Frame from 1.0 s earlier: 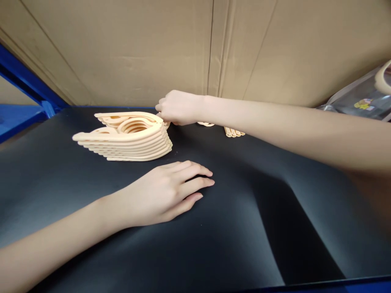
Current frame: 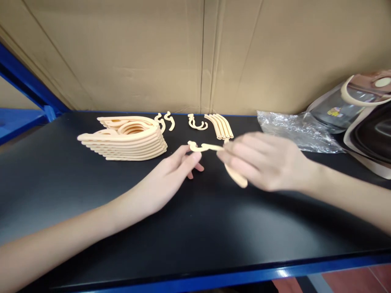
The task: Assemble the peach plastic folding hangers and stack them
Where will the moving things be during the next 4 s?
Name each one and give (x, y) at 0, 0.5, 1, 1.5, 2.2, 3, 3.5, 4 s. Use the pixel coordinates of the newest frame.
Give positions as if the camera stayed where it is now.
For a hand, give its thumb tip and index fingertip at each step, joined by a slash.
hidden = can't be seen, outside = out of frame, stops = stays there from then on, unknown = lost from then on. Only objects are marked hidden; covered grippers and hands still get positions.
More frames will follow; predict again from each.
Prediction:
peach hanger hook: (195, 127) (195, 127) (195, 127) (195, 127) (195, 127) (195, 127) (192, 125) (237, 150)
swan-shaped peach hanger end piece: (211, 147) (220, 184) (218, 179) (214, 179) (216, 173) (216, 162) stops
swan-shaped peach hanger end piece: (230, 159) (229, 172) (224, 182) (224, 186) (220, 183) (214, 171) stops
left hand: (201, 152)/(202, 154) (210, 173)/(215, 167) (200, 167)/(210, 163) (211, 182)/(220, 163) (212, 179)/(220, 172) (208, 172)/(210, 171) (206, 172)/(207, 173) (208, 173)/(210, 167)
right hand: (230, 164)/(222, 169) (230, 187)/(213, 185) (231, 177)/(217, 164) (229, 177)/(222, 172) (225, 174)/(224, 173) (212, 134)/(212, 135) (194, 124)/(196, 126) (239, 149)/(243, 154)

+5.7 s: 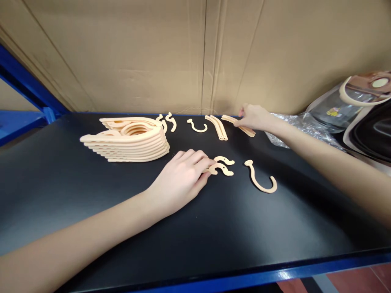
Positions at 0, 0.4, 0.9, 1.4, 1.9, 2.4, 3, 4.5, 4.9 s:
peach hanger hook: (261, 188) (261, 188) (261, 188) (261, 188) (260, 185) (244, 174) (249, 140) (249, 148) (249, 147)
long peach hanger arm: hidden (214, 152) (212, 159) (219, 158) (219, 158) (213, 159) (212, 162) (191, 175) (196, 175)
swan-shaped peach hanger end piece: (216, 160) (230, 176) (227, 174) (220, 164) stops
swan-shaped peach hanger end piece: (213, 169) (225, 187) (224, 183) (217, 172) (217, 170) (220, 169) stops
left hand: (209, 171)/(214, 169) (221, 189)/(228, 185) (219, 185)/(224, 180) (209, 173)/(218, 168) (211, 173)/(218, 169) (203, 161)/(201, 160) (196, 163)/(187, 169) (221, 183)/(223, 181) (226, 183)/(232, 165)

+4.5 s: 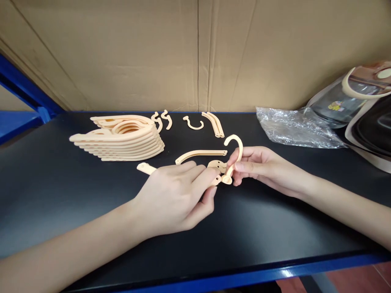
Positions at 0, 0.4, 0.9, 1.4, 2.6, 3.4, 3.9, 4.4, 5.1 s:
peach hanger hook: (240, 146) (241, 144) (236, 151) (233, 150) (243, 149) (243, 153) (244, 155) (227, 137) (185, 131)
long peach hanger arm: (180, 175) (186, 174) (187, 175) (187, 176) (185, 176) (184, 177) (183, 178) (181, 181) (171, 187)
long peach hanger arm: (200, 152) (200, 152) (200, 152) (200, 152) (200, 152) (200, 152) (200, 152) (200, 152) (217, 152)
left hand: (211, 184)/(214, 181) (217, 183)/(224, 164) (220, 185)/(220, 179) (219, 189)/(219, 182) (217, 183)/(215, 181) (214, 181)/(213, 186) (210, 183)/(213, 182) (213, 173)/(216, 169) (189, 148)/(196, 150)
right hand: (233, 168)/(227, 168) (234, 164)/(230, 166) (231, 167)/(227, 162) (229, 169)/(229, 165) (229, 172)/(239, 166) (226, 173)/(235, 166) (226, 173)/(236, 170) (226, 173)/(219, 148) (232, 152)/(230, 154)

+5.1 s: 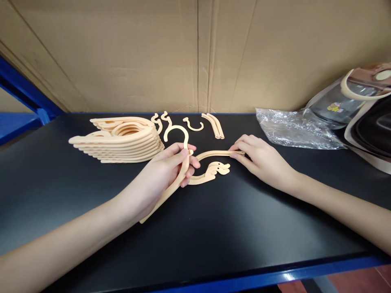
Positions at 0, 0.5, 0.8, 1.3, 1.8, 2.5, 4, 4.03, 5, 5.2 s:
peach hanger hook: (185, 133) (190, 131) (197, 133) (203, 136) (207, 132) (210, 127) (215, 131) (216, 133) (211, 151) (225, 143)
long peach hanger arm: (171, 190) (174, 188) (172, 189) (172, 189) (176, 182) (165, 177) (161, 175) (161, 175) (187, 190) (217, 191)
long peach hanger arm: (217, 153) (227, 160) (226, 166) (229, 163) (230, 164) (230, 163) (231, 158) (232, 157) (222, 151) (229, 138)
left hand: (189, 150)/(196, 151) (196, 151)/(203, 147) (198, 154)/(207, 151) (203, 157)/(211, 159) (206, 161)/(211, 163) (200, 157)/(204, 169) (204, 168)/(196, 171) (204, 169)/(194, 173) (218, 196)/(216, 188) (217, 194)/(218, 187)
right hand: (232, 154)/(230, 155) (233, 159)/(237, 162) (231, 171)/(232, 171) (233, 166)/(238, 166) (232, 162)/(239, 166) (230, 158)/(242, 166) (229, 164)/(231, 152) (229, 164)/(231, 149) (233, 175)/(223, 173) (234, 164)/(235, 164)

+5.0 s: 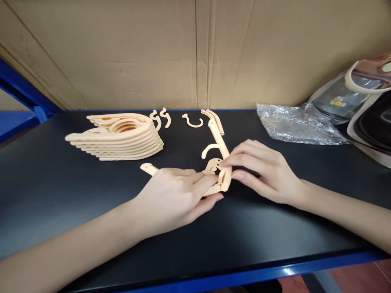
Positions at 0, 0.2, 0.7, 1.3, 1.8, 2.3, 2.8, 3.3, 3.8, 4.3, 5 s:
peach hanger hook: (211, 147) (225, 139) (223, 151) (220, 143) (225, 136) (220, 147) (218, 153) (210, 157) (208, 155) (214, 142) (221, 132)
long peach hanger arm: (186, 187) (217, 188) (224, 172) (220, 159) (225, 147) (221, 157) (226, 162) (212, 171) (217, 183) (216, 166) (219, 156)
long peach hanger arm: (222, 146) (229, 133) (218, 145) (218, 140) (226, 132) (224, 143) (223, 148) (211, 151) (209, 148) (216, 137) (224, 124)
swan-shaped peach hanger end piece: (211, 163) (211, 163) (211, 163) (211, 163) (215, 166) (228, 206) (206, 158) (192, 154) (184, 160) (191, 155) (191, 155)
swan-shaped peach hanger end piece: (209, 171) (209, 171) (209, 171) (209, 171) (210, 175) (222, 210) (215, 208) stops
left hand: (217, 192)/(216, 185) (217, 190)/(218, 183) (208, 170)/(207, 167) (202, 162)/(201, 152) (211, 186)/(220, 174) (221, 214)/(236, 204) (201, 163)/(209, 163) (199, 154)/(195, 149) (190, 161)/(180, 172) (194, 157)/(191, 166) (197, 159)/(190, 169)
right hand: (233, 172)/(223, 169) (234, 160)/(235, 160) (228, 178)/(222, 169) (228, 169)/(225, 166) (230, 155)/(227, 152) (227, 163)/(222, 162) (228, 169)/(222, 164) (227, 179)/(225, 176) (232, 185)/(226, 182) (230, 172)/(225, 169) (234, 162)/(228, 160)

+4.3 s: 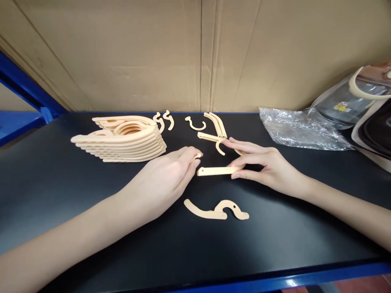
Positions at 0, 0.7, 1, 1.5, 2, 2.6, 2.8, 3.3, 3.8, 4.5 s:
peach hanger hook: (218, 146) (225, 135) (226, 136) (224, 137) (222, 139) (220, 142) (221, 142) (220, 144) (219, 146) (218, 147)
long peach hanger arm: (220, 170) (222, 160) (223, 159) (221, 163) (221, 166) (220, 168) (220, 167) (220, 167) (220, 167) (224, 168)
long peach hanger arm: (220, 140) (228, 128) (228, 128) (226, 128) (223, 130) (222, 133) (222, 133) (221, 136) (220, 139) (217, 141)
swan-shaped peach hanger end piece: (195, 158) (194, 159) (196, 160) (193, 163) (192, 166) (192, 168) (191, 167) (192, 168) (192, 168) (187, 168)
left hand: (198, 161)/(195, 169) (201, 162)/(193, 172) (207, 163)/(200, 172) (203, 162)/(192, 177) (209, 173)/(183, 180) (206, 173)/(182, 180) (208, 176)/(180, 179) (208, 175)/(181, 174) (206, 173)/(177, 169) (197, 171)/(191, 173)
right hand: (234, 176)/(229, 173) (237, 166)/(232, 164) (237, 164)/(232, 162) (236, 165)/(232, 163) (236, 168)/(231, 164) (237, 169)/(232, 164) (236, 169)/(232, 164) (236, 168)/(232, 167) (237, 168)/(233, 169) (236, 168)/(237, 166)

